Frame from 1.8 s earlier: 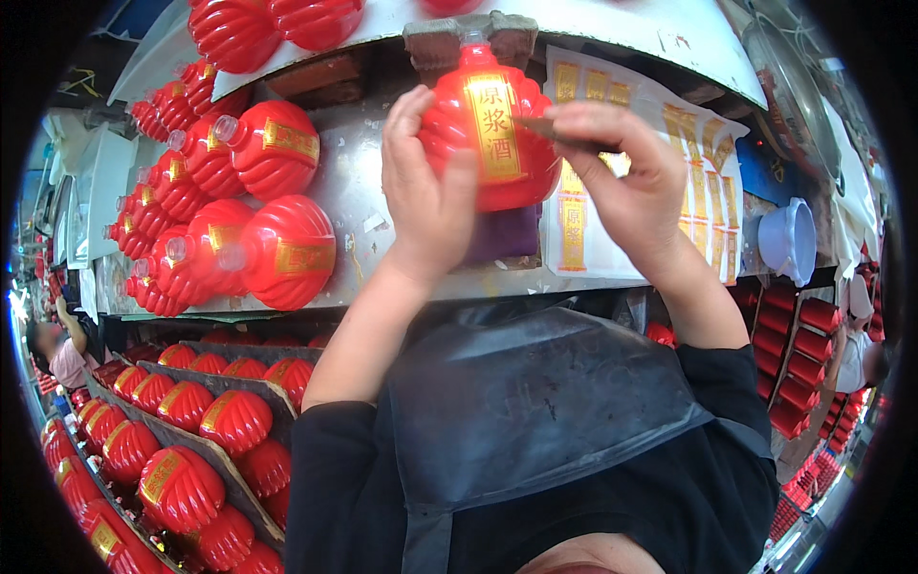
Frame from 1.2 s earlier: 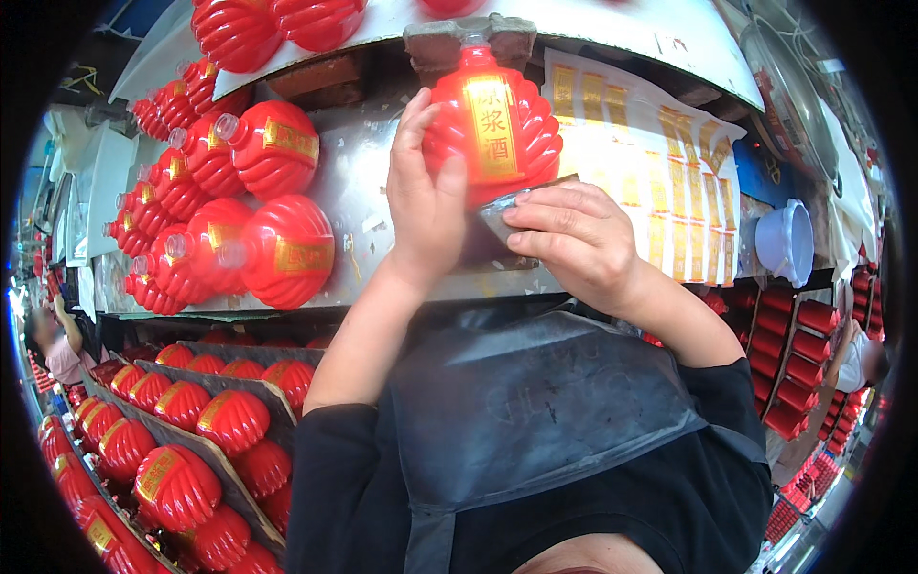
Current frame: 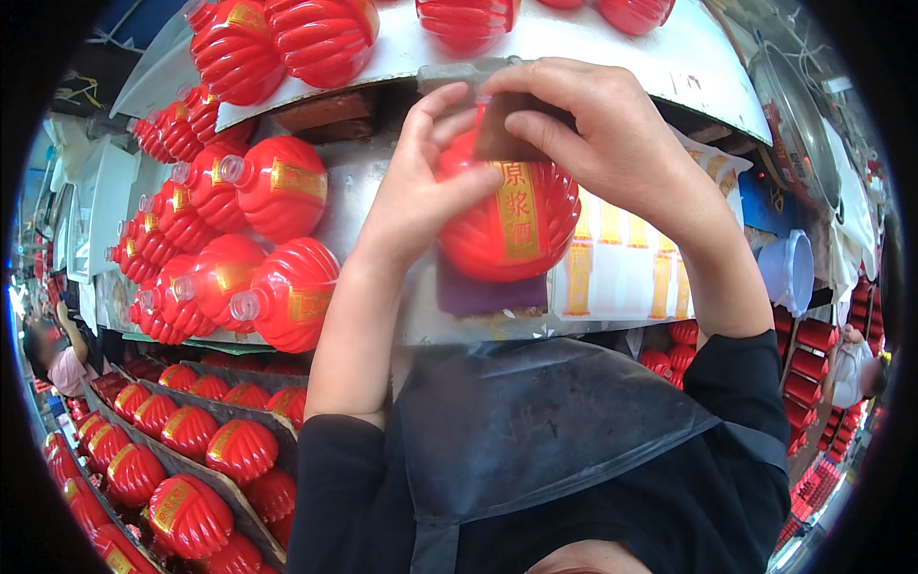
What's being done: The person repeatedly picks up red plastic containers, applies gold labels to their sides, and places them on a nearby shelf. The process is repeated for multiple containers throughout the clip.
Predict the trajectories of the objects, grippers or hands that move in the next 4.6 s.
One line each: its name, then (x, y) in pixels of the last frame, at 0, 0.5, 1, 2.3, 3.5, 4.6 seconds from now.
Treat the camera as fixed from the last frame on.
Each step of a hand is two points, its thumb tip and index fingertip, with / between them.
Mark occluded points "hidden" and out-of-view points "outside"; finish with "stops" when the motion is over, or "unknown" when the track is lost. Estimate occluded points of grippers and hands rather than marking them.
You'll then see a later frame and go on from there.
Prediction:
red ribbed plastic bottle: (508, 201) (513, 212) (498, 211) outside (598, 4) (598, 4)
red ribbed plastic bottle: hidden hidden hidden hidden (635, 361) (850, 265)
flat brown scraper: (514, 129) (548, 147) hidden hidden hidden hidden
left hand: (498, 169)/(464, 90) (532, 201)/(503, 92) (489, 125)/(495, 106) outside (502, 102)/(511, 82) (629, 259)/(633, 243)
right hand: (523, 108)/(497, 74) (556, 143)/(544, 98) (558, 278)/(549, 260) (745, 334)/(732, 326) (648, 356)/(646, 362) (848, 326)/(853, 312)

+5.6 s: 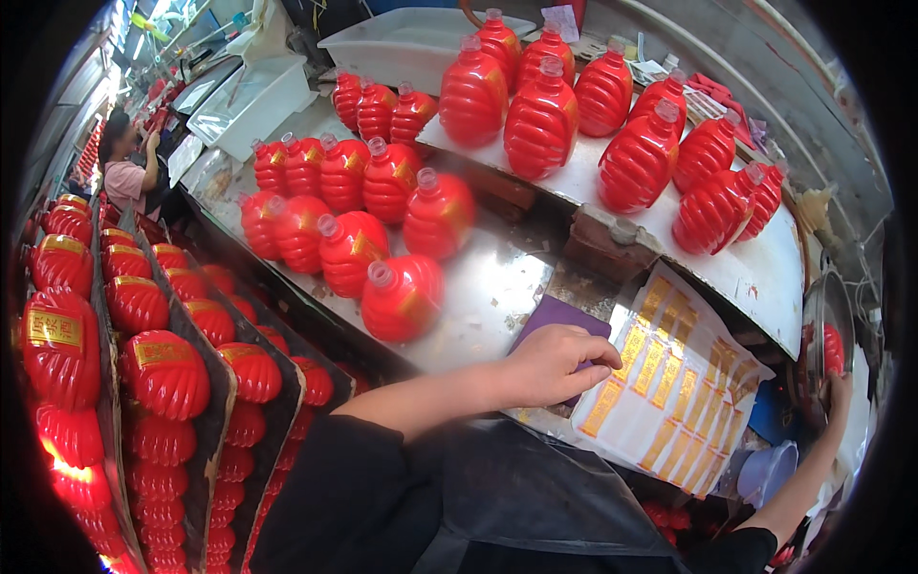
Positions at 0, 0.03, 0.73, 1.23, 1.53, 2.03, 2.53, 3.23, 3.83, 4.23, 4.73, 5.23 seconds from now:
red ribbed plastic bottle: (832, 350) (832, 349) (847, 358) (600, 330) (589, 307) stops
flat brown scraper: hidden hidden hidden (666, 373) (634, 447) (651, 441) (673, 433) (646, 403) (617, 374) (614, 401) (605, 400) (613, 398)
gold label with red characters: hidden hidden hidden hidden hidden hidden (653, 375) (599, 308) stops
left hand: (606, 374)/(612, 362) (606, 376)/(612, 364) (588, 378)/(611, 355) (588, 355)/(602, 285) (583, 293)/(579, 242) (587, 315)/(567, 246) (588, 315)/(573, 248) (606, 289)/(598, 238) (595, 319)/(614, 261) (579, 330)/(589, 255) (579, 326)/(591, 255) (571, 299)/(587, 253)

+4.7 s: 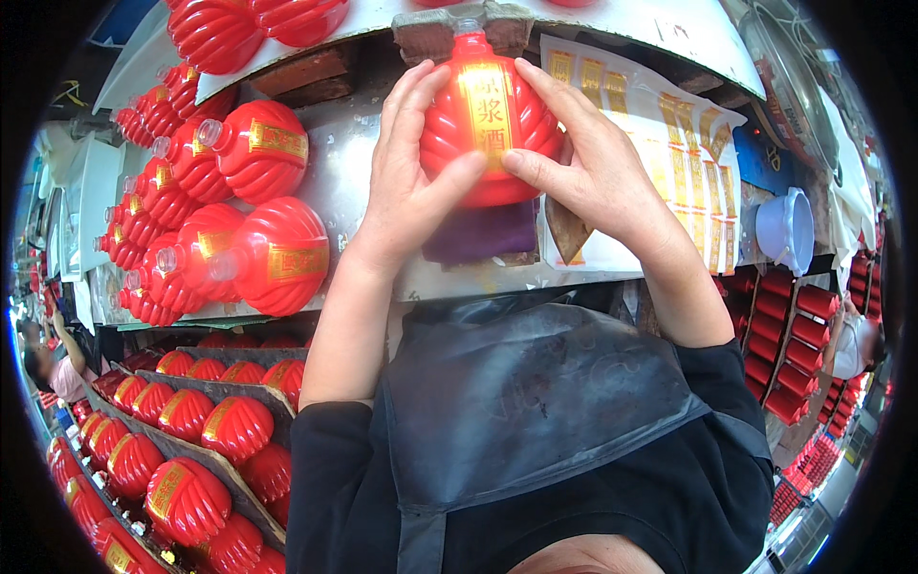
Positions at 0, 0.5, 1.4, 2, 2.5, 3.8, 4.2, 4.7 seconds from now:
flat brown scraper: (568, 225) (577, 218) (571, 220) (572, 224) (570, 206) (494, 242) (520, 206) (556, 225)
left hand: (479, 157)/(442, 69) (448, 133)/(437, 71) (478, 140)/(439, 68) (482, 167)/(442, 66) (490, 149)/(476, 64) (454, 120)/(431, 65) (468, 129)/(427, 65) (479, 161)/(482, 101)
right hand: (508, 157)/(525, 65) (525, 139)/(526, 64) (514, 145)/(523, 62) (516, 156)/(527, 57) (515, 141)/(501, 64) (519, 237)/(502, 231) (547, 221)/(537, 227) (527, 155)/(549, 84)

